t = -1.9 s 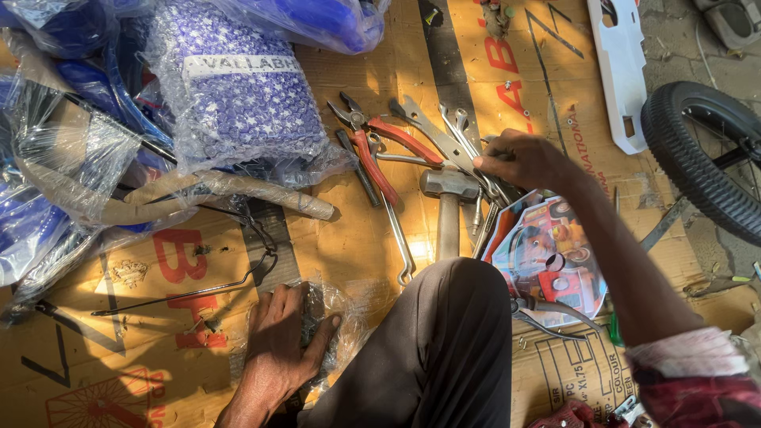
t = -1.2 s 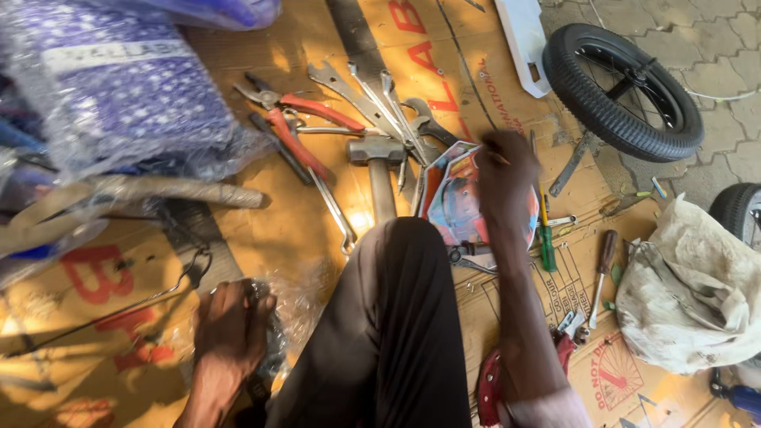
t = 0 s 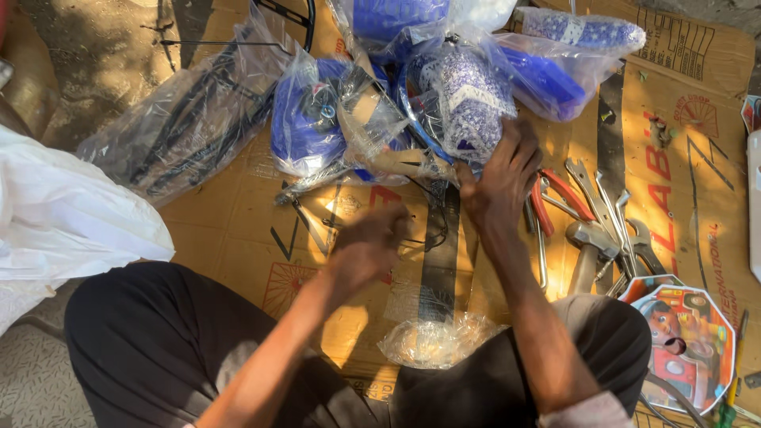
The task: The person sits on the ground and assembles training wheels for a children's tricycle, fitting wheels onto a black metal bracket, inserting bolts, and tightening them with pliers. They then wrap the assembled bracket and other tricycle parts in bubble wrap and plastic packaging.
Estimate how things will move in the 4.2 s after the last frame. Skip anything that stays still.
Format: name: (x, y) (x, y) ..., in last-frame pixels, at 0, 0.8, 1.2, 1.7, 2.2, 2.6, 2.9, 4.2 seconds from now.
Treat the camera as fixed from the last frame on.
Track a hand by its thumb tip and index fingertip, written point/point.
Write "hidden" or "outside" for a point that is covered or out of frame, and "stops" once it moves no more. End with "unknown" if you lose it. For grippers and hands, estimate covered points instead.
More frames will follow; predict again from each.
bubble-wrapped patterned pad: (467, 101) (506, 93) (543, 103) (367, 175) (340, 169) (314, 162) stops
clear plastic bag with red lettering: hidden (456, 141) (456, 141) (456, 141) (456, 134) (446, 174) (396, 175) (386, 183)
left hand: (406, 228)/(401, 225) (375, 168)/(390, 180) (353, 149)/(392, 152) (365, 157)/(312, 143) (327, 141)/(297, 130) (414, 182)/(411, 160) (377, 169)/(367, 154) (362, 163)/(363, 173)
right hand: (455, 164)/(498, 124) (526, 138)/(560, 99) (635, 171)/(606, 141) (470, 196)/(470, 193) (476, 143)/(478, 149) (516, 157)/(489, 143) (463, 194)/(475, 175) (398, 184)/(397, 167)

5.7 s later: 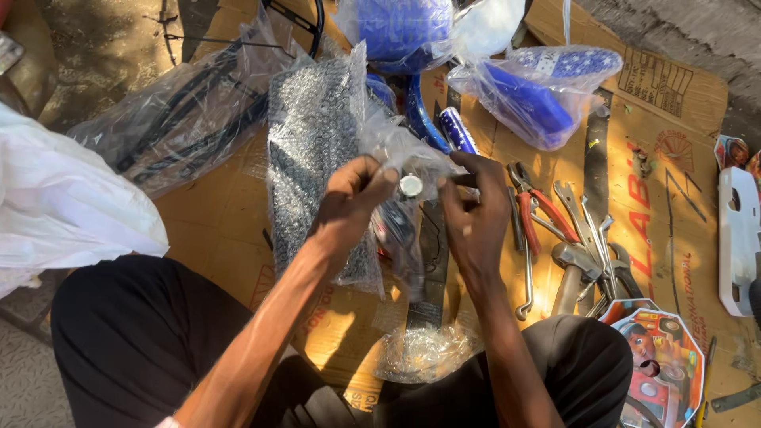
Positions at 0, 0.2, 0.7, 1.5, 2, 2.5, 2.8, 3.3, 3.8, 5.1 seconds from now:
clear plastic bag with red lettering: (402, 196) (403, 194) (382, 182) (415, 214) (440, 205) (456, 216) (471, 220) (457, 207) (455, 211) (514, 301)
left hand: (396, 178)/(387, 197) (402, 156)/(391, 176) (335, 78)/(338, 89) (383, 168)/(387, 155) (401, 166)/(402, 166) (438, 166)/(419, 161) (415, 169)/(414, 162) (405, 139)/(397, 133) (413, 146)/(412, 145) (426, 206)/(419, 187)
right hand: (445, 178)/(451, 161) (400, 210)/(404, 193) (405, 267)/(406, 264) (394, 287)/(424, 234) (476, 242)/(470, 233) (468, 252)/(479, 238) (520, 250)/(515, 228) (545, 228)/(528, 215) (395, 281)/(414, 253) (543, 270)/(530, 264)

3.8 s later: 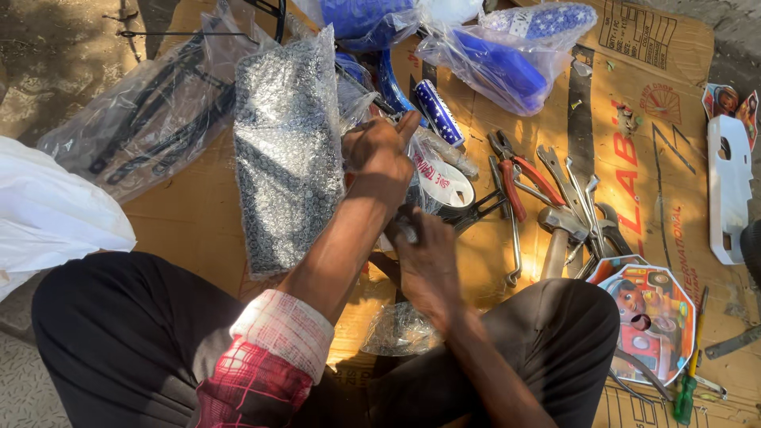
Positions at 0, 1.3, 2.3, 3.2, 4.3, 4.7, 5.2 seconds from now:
white training wheel with black tire: hidden (381, 217) (357, 149) (343, 156) (366, 184) (337, 153) (344, 165)
clear plastic bag with red lettering: (433, 184) (501, 270) (454, 339) (464, 317) stops
small clear hardware packet: hidden hidden hidden hidden (403, 200) (403, 200) (424, 202)
left hand: (385, 122)/(384, 121) (402, 181)/(394, 163) (347, 137)/(365, 123) (326, 136)/(332, 133) (368, 167)/(360, 156) (322, 136)/(313, 131) (397, 170)/(398, 151)
right hand: (376, 258)/(392, 229) (525, 235)/(511, 230) (439, 277)/(455, 266) (395, 168)/(380, 162) outside (536, 265)/(530, 226) (431, 198)/(423, 196)

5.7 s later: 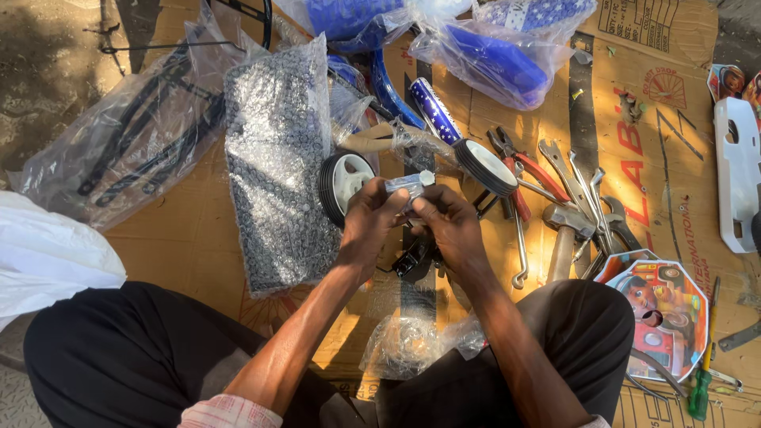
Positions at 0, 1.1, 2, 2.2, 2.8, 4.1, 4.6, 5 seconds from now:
white training wheel with black tire: (348, 188) (348, 188) (348, 188) (351, 185) (364, 176) (380, 199) (366, 179) (363, 147)
black metal bracket: (413, 259) (413, 259) (413, 259) (413, 259) (432, 242) (426, 201) (382, 265) (328, 253)
small clear hardware packet: (405, 188) (420, 216) (403, 283) (369, 314) stops
left hand: (406, 194)/(405, 198) (422, 202)/(417, 207) (402, 278)/(390, 262) (373, 186)/(366, 183) (334, 160)/(333, 153) (376, 192)/(394, 198) (334, 159)/(353, 148) (363, 168)/(377, 175)
right hand: (417, 204)/(411, 198) (431, 206)/(424, 189) (421, 274)/(403, 272) (421, 235)/(414, 228) (445, 220)/(448, 191) (451, 201)/(471, 182) (380, 247)/(379, 256) (430, 199)/(426, 192)

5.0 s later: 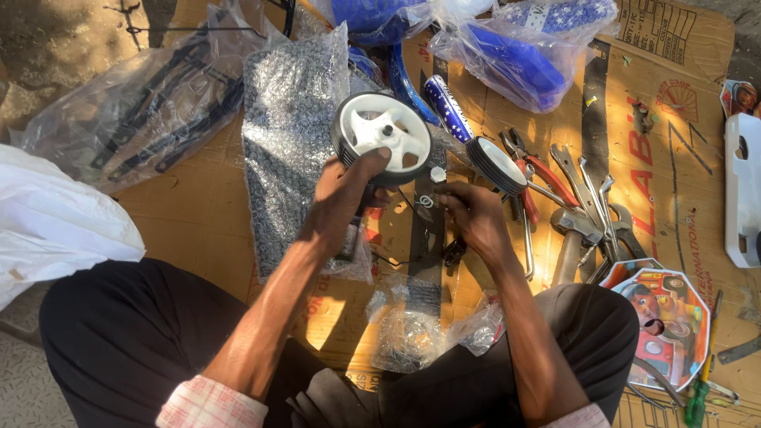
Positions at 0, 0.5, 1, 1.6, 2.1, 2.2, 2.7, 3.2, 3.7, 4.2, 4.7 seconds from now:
white training wheel with black tire: (383, 138) (398, 161) (413, 181) (406, 154) (428, 159) (437, 172) (433, 176) (437, 182) (432, 183) (414, 186) (396, 168)
left hand: (382, 158)/(393, 167) (391, 163)/(396, 185) (408, 175)/(396, 220) (393, 159)/(405, 176) (429, 195)/(424, 173) (430, 202)/(426, 180) (435, 196)/(422, 174) (437, 205)/(426, 186) (429, 201)/(425, 202) (415, 187)/(394, 181) (393, 169)/(398, 163)
right hand: (442, 196)/(438, 188) (449, 188)/(447, 182) (429, 192)/(428, 184) (452, 196)/(446, 188) (428, 204)/(433, 191) (428, 207)/(431, 188) (483, 181)/(481, 169) (461, 186)/(464, 176) (451, 196)/(445, 180) (447, 208)/(426, 186) (525, 165)/(545, 148)

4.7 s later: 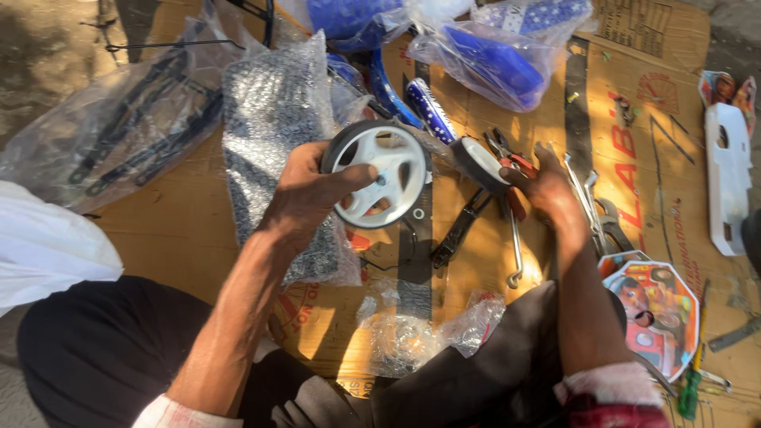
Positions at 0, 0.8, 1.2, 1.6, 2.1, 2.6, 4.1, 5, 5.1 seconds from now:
red-handled pliers: (512, 164) (569, 160) (415, 222) (408, 226) (407, 225) (403, 226) (413, 251) (384, 264) (386, 263)
white training wheel with black tire: (376, 174) (342, 129) (345, 131) (359, 140) (363, 147) (366, 148) (363, 179) (355, 193) (355, 193)
left hand: (372, 175)/(379, 168) (341, 138)/(331, 111) (340, 141)/(333, 116) (353, 150)/(352, 120) (358, 160)/(357, 131) (357, 164)/(359, 136) (352, 170)/(367, 160) (346, 165)/(374, 144) (352, 163)/(379, 150)
right hand: (509, 163)/(528, 146) (559, 164)/(557, 159) (415, 254)/(405, 225) (407, 248)/(396, 222) (406, 247)/(394, 229) (421, 235)/(393, 237) (432, 265)/(396, 251) (427, 280)/(401, 287) (430, 279)/(405, 292)

